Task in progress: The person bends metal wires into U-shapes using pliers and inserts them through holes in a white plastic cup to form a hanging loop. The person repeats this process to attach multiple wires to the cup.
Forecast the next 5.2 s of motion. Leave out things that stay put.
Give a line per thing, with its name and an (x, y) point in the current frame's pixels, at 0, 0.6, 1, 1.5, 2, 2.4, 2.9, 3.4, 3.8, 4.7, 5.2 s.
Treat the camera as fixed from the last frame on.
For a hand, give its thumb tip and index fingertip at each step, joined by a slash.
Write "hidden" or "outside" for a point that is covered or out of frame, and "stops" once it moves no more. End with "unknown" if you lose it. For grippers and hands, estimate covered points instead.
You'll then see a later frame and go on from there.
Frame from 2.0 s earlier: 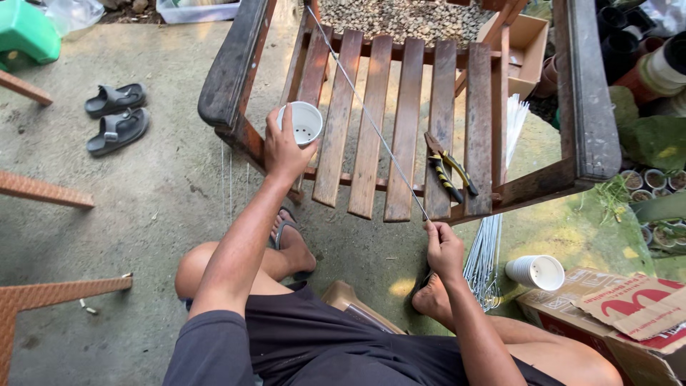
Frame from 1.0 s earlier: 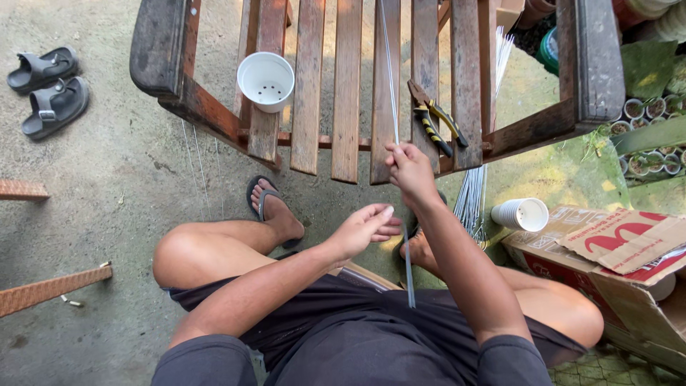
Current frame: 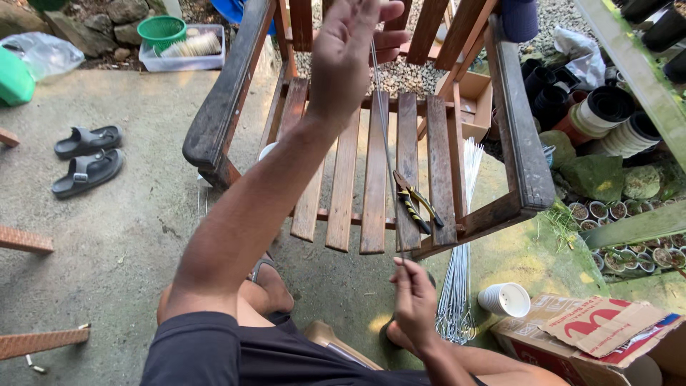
three-strand metal wire hanger with hook: (387, 150) (420, 200) (408, 206) (378, 213) (374, 218) (359, 204) (367, 223) (365, 227) (360, 222) (360, 219) (352, 211)
left hand: outside (433, 159)/(457, 143) (410, 175)/(442, 148) (382, 186)/(400, 151) (385, 198)/(402, 168) (364, 184)/(381, 158) (378, 205)/(378, 189) (380, 215)/(387, 192) (372, 204)/(367, 196) (374, 191)/(380, 163) (353, 182)/(359, 169)
right hand: (397, 271)/(393, 256) (416, 247)/(404, 233) (398, 235)/(392, 220) (384, 244)/(377, 231) (372, 242)/(377, 243) (366, 238)/(371, 236) (363, 250)/(383, 238) (359, 239)/(366, 236) (353, 235)/(360, 234) (353, 250)/(360, 246) (352, 259)/(360, 257)

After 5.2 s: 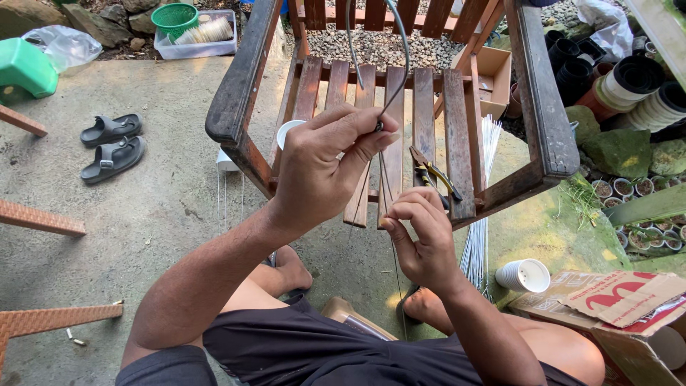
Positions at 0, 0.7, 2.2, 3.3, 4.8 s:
three-strand metal wire hanger with hook: (382, 169) (399, 158) (392, 168) (400, 174) (381, 186)
left hand: (386, 136)/(391, 122) (386, 123)/(402, 68) (347, 223)/(352, 208) unknown
right hand: (380, 220)/(388, 217) (400, 264)/(392, 254) (372, 115)/(366, 119) (396, 164)/(392, 158) (418, 175)/(440, 152)

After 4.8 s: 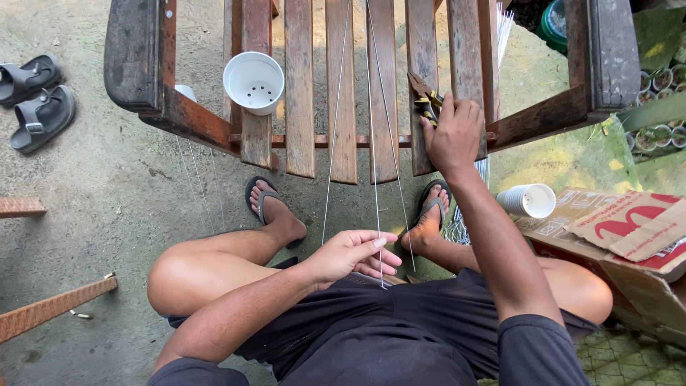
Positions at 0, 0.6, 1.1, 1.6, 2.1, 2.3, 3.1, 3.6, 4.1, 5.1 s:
three-strand metal wire hanger with hook: (371, 129) (373, 158) (373, 132) (373, 160) (375, 198) stops
pliers with yellow and black handles: (428, 100) (458, 223) outside (456, 221) (436, 296) (429, 291) stops
left hand: (379, 239)/(396, 239) (377, 254)/(392, 252) (381, 239)/(393, 236) (379, 260)/(391, 261) (379, 269)/(389, 278) (379, 271)/(388, 278) (382, 274)/(388, 282) stops
right hand: (417, 109)/(446, 76) (468, 239)/(466, 236) (345, 7)/outside (467, 250)/(456, 237) (457, 322)/(442, 302) (452, 317)/(435, 296) (452, 314)/(435, 295) (452, 312)/(436, 297) (452, 314)/(439, 295) (457, 296)/(439, 268)

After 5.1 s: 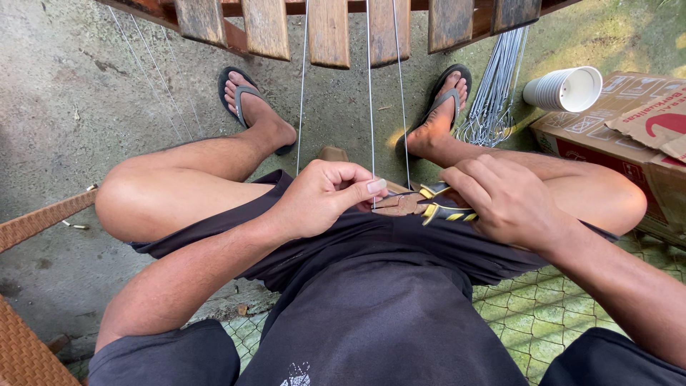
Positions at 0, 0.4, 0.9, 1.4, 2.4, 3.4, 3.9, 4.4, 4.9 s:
three-strand metal wire hanger with hook: (370, 80) (364, 82) (363, 88) (363, 87) (365, 91) (365, 91) (366, 87) (362, 48) outside
pliers with yellow and black handles: (427, 203) (423, 198) (427, 218) (424, 213) (423, 214) (419, 213) (418, 206) (443, 193) outside
left hand: (375, 185)/(382, 195) (372, 181)/(379, 189) (367, 181)/(377, 188) (365, 183)/(378, 189) (367, 190)/(379, 194) (370, 198)/(378, 201) (369, 196)/(377, 199) (364, 187)/(372, 195) (363, 177)/(372, 177)
right hand: (466, 206)/(447, 174) (468, 205)/(449, 186) (451, 227)/(458, 249) (445, 218)/(461, 241) (446, 214)/(471, 236) (437, 242)/(454, 237) (434, 236)/(441, 221) (459, 208)/(460, 200) outside

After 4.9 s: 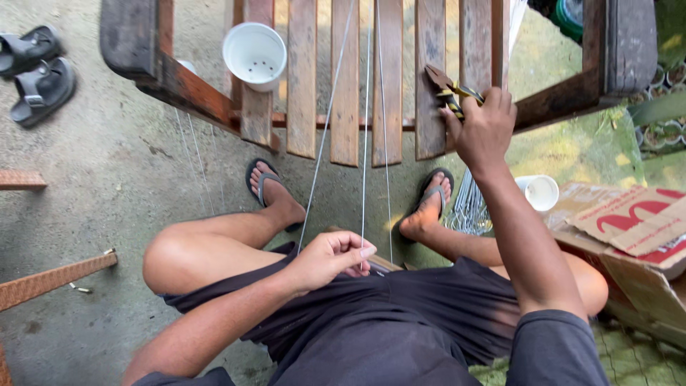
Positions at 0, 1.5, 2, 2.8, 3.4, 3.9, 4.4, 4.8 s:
three-strand metal wire hanger with hook: (366, 129) (368, 104) (369, 103) (362, 107) (372, 88) (376, 100) (376, 113) (373, 124)
left hand: (367, 251)/(373, 252) (378, 248)/(380, 259) (380, 247)/(382, 258) (371, 247)/(380, 255) (329, 224)/(343, 219) (331, 223)/(338, 212) (328, 229)/(321, 204) (378, 235)/(391, 229)
right hand: (438, 108)/(463, 107) (348, 162)/(308, 187) (358, 147)/(300, 174) (347, 141)/(331, 178) (391, 121)/(394, 148) (387, 143)/(399, 151) (369, 140)/(373, 163) (381, 134)/(389, 146)

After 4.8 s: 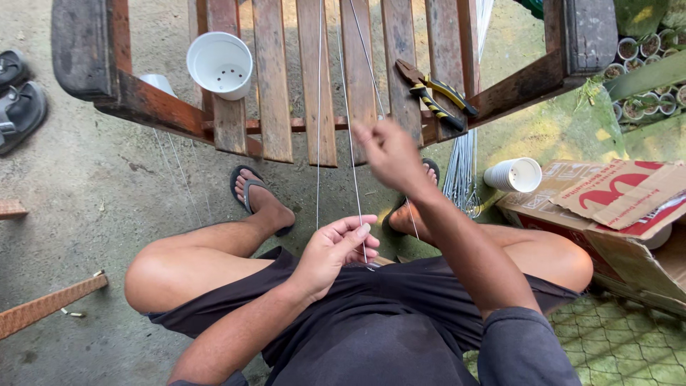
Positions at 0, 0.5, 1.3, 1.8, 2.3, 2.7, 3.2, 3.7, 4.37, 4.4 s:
three-strand metal wire hanger with hook: (347, 118) (347, 119) (348, 168) (351, 173) (351, 174) (351, 173) (350, 173) (351, 172) (347, 177) (347, 178)
pliers with yellow and black handles: (431, 92) (420, 83) (424, 256) (409, 257) (408, 257) (408, 258) (410, 265) (402, 259) (414, 271) (412, 271)
left hand: (362, 229)/(375, 221) (360, 230)/(374, 222) (354, 240)/(368, 239) (359, 241)/(371, 240) (358, 241)/(370, 242) (358, 241)/(369, 241) (359, 241)/(369, 247) (357, 241)/(368, 248) (350, 242)/(364, 244) (350, 242)/(363, 244)
right hand: (355, 127)/(366, 139) (414, 94)/(438, 58) (440, 278)/(428, 259) (425, 275)/(416, 257) (422, 276)/(414, 255) (423, 273)/(418, 256) (433, 276)/(416, 251) (428, 255)/(415, 233) (423, 279)/(433, 294) (423, 276)/(435, 294)

